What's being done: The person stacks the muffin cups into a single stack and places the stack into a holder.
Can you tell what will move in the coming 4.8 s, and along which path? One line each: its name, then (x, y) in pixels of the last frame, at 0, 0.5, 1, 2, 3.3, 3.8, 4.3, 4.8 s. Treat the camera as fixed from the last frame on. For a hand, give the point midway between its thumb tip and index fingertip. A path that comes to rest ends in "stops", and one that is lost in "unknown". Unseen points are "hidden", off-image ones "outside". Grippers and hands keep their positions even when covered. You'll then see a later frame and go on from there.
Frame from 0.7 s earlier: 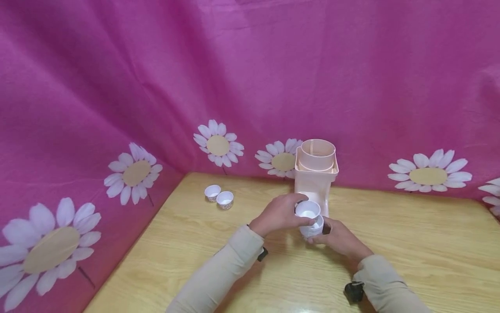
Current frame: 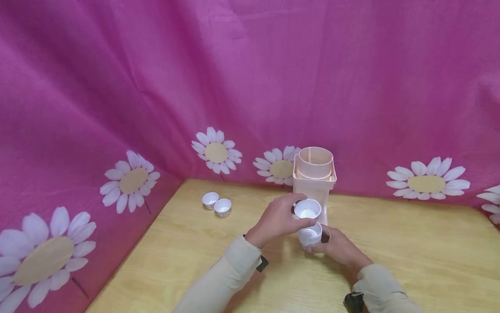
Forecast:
white muffin cup: (308, 211) (305, 219) (309, 221) (310, 227) hidden hidden hidden hidden
left hand: (312, 209) (309, 216) (314, 218) (313, 225) (213, 191) (217, 198) (219, 201) (214, 195)

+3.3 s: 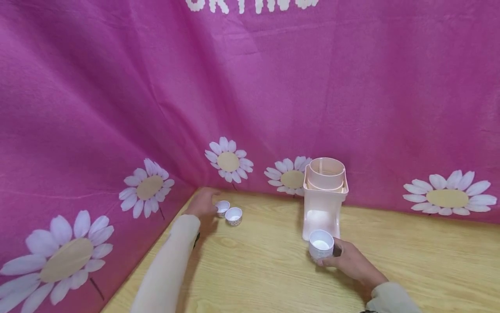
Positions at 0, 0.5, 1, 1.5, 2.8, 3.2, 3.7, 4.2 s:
white muffin cup: (223, 209) (223, 209) (225, 210) (218, 201) (278, 211) (307, 227) (321, 228) (324, 232)
left hand: (224, 200) (228, 206) (230, 210) (225, 203) (284, 209) (311, 224) (323, 224) (326, 229)

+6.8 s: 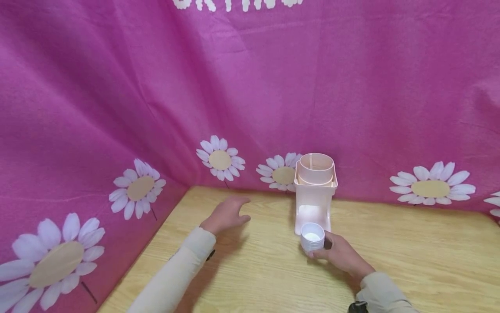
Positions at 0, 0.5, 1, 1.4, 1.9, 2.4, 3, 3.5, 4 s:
white muffin cup: (228, 216) (228, 216) (230, 217) (230, 216) (231, 216) (233, 216) (262, 218) (295, 222) (310, 229)
left hand: (253, 207) (236, 206) (235, 210) (237, 212) (238, 213) (239, 213) (270, 215) (302, 219) (315, 227)

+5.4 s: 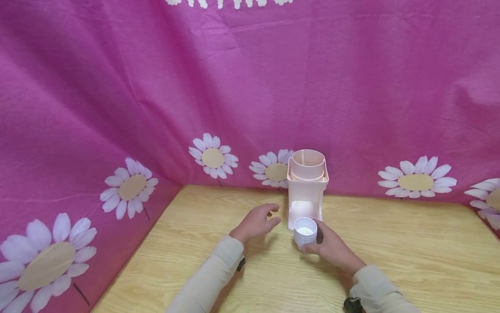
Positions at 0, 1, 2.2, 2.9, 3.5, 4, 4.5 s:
stack of white muffin cups: (305, 234) (323, 237) (325, 236) (332, 231) (359, 196) (357, 162) (333, 144)
left hand: (282, 210) (301, 223) (301, 229) (298, 228) (299, 232) stops
right hand: (304, 231) (318, 229) (319, 229) (327, 223) (350, 190) (349, 157) (327, 141)

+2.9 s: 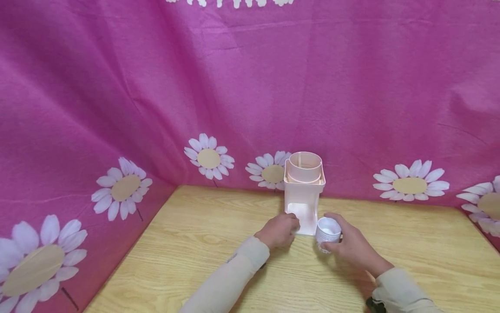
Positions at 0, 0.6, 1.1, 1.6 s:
stack of white muffin cups: (328, 234) (355, 199) (354, 165) (330, 147)
right hand: (323, 226) (347, 193) (346, 160) (324, 144)

